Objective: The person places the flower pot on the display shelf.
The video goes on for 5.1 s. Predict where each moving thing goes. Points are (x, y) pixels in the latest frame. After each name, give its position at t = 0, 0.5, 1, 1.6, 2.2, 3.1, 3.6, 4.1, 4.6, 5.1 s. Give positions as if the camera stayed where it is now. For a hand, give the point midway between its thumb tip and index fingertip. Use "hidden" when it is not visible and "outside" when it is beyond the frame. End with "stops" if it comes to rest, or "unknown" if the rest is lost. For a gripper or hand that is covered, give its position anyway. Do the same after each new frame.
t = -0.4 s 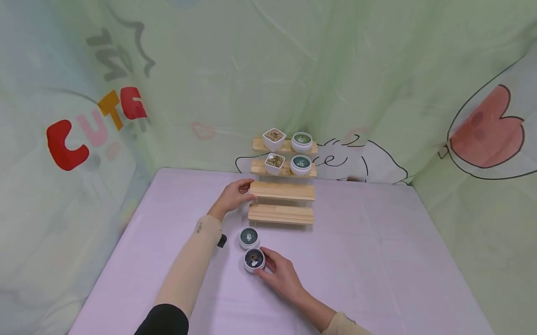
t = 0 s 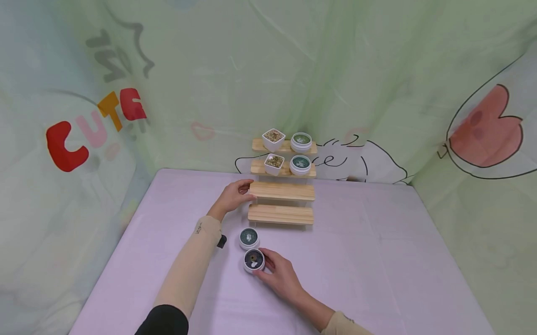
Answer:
round white pot with dark navy top: (253, 261) (257, 255) (262, 237) (269, 213) (273, 196) (275, 189) stops
right hand: (269, 260) (271, 255) (278, 237) (284, 213) (287, 196) (289, 188) (287, 187) (286, 186) (290, 193) (291, 212)

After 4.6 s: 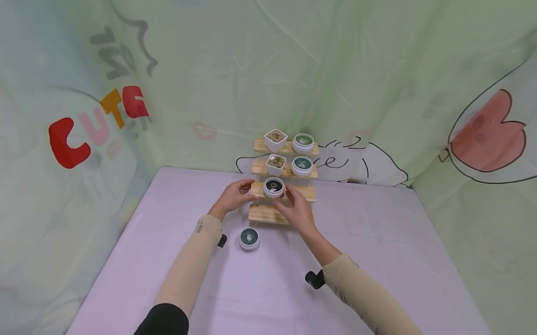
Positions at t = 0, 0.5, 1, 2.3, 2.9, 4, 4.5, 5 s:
round white pot with teal top: (249, 238) (249, 238) (249, 238) (249, 238) (249, 238) (257, 232) (269, 225) (281, 212)
right hand: (292, 193) (292, 213) (282, 229) (265, 238) (265, 237) (272, 233) (284, 225) (296, 213)

